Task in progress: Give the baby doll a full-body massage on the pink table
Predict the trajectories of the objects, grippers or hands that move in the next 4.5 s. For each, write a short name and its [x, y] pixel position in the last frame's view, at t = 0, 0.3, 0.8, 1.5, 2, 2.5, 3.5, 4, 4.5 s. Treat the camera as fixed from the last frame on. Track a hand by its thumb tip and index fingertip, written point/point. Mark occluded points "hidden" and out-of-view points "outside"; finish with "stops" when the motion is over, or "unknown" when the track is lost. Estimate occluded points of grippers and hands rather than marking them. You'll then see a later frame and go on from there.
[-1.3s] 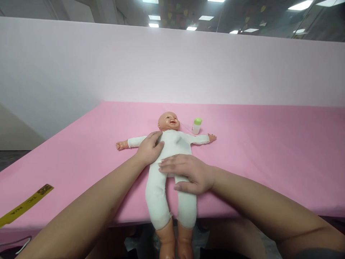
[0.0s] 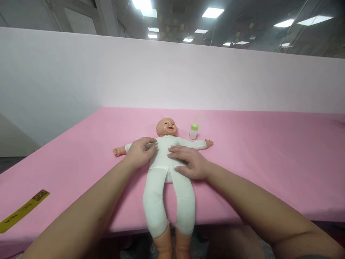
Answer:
left hand: [157, 146]/[157, 141] [149, 162]/[152, 155] [155, 249]/[140, 226] [143, 234]/[120, 199] [153, 171]/[145, 154] unknown
right hand: [175, 169]/[168, 155] [189, 145]/[185, 140] [209, 150]/[205, 147] [197, 135]/[198, 127] [166, 147]/[161, 144] [168, 149]/[163, 143] [202, 139]/[204, 140] [197, 134]/[199, 134] [172, 151]/[167, 151]

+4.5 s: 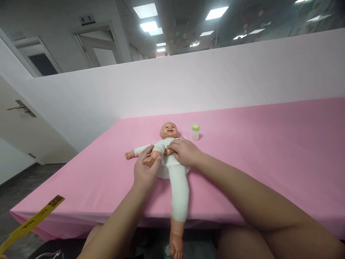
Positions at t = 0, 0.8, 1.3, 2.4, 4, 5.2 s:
right hand: [174, 152]/[169, 152] [199, 132]/[201, 127] [203, 143]/[206, 140] [172, 149]/[169, 147] [196, 129]/[200, 118] unknown

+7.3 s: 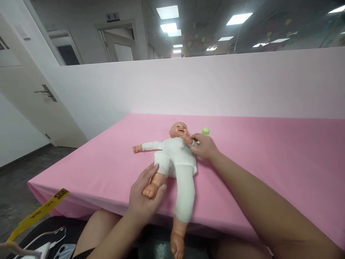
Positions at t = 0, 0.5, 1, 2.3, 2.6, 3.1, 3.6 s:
left hand: [163, 183]/[158, 165] [145, 206]/[141, 186] [149, 212]/[146, 190] [164, 164]/[158, 152] [149, 196]/[145, 178] [147, 211]/[146, 191] [153, 196]/[148, 177]
right hand: [190, 145]/[191, 142] [211, 147]/[213, 143] [216, 148]/[217, 144] [185, 150]/[187, 148] [204, 137]/[205, 138] [216, 146]/[217, 141] [210, 139]/[210, 138]

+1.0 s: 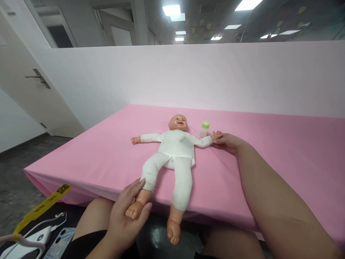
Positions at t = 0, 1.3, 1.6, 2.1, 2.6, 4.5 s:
left hand: [147, 201]/[144, 181] [162, 156]/[156, 144] [147, 186]/[142, 169] [144, 200]/[144, 181] [150, 187]/[146, 169] [142, 211]/[144, 189]
right hand: [214, 142]/[215, 138] [183, 143]/[185, 141] [203, 131]/[204, 131] [214, 140]/[215, 135] [209, 132]/[209, 132] [223, 132]/[226, 135]

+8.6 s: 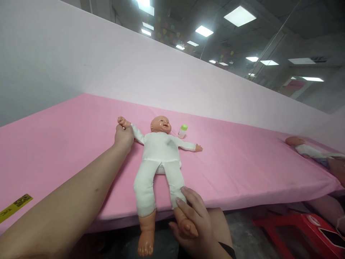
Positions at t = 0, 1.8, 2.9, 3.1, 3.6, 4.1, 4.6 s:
right hand: [176, 218]/[177, 201] [178, 218]/[175, 202] [171, 171]/[173, 158] [175, 181]/[177, 167] [178, 218]/[175, 199] [180, 202]/[181, 185] [170, 171]/[171, 158]

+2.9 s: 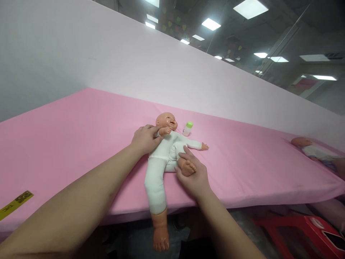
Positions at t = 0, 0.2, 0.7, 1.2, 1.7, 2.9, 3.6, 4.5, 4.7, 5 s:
left hand: [162, 136]/[162, 127] [155, 128]/[153, 126] [144, 123]/[142, 128] [155, 130]/[151, 129] [160, 142]/[163, 127] [139, 124]/[136, 125] [161, 134]/[162, 128] [143, 125]/[140, 127] [138, 124]/[135, 126] [137, 124]/[134, 126]
right hand: [178, 169]/[179, 155] [183, 179]/[184, 165] [185, 216]/[183, 197] [188, 201]/[189, 184] [177, 169]/[178, 156] [184, 212]/[182, 196] [184, 178]/[189, 165] [193, 191]/[195, 181] [191, 208]/[192, 197] [188, 215]/[187, 203]

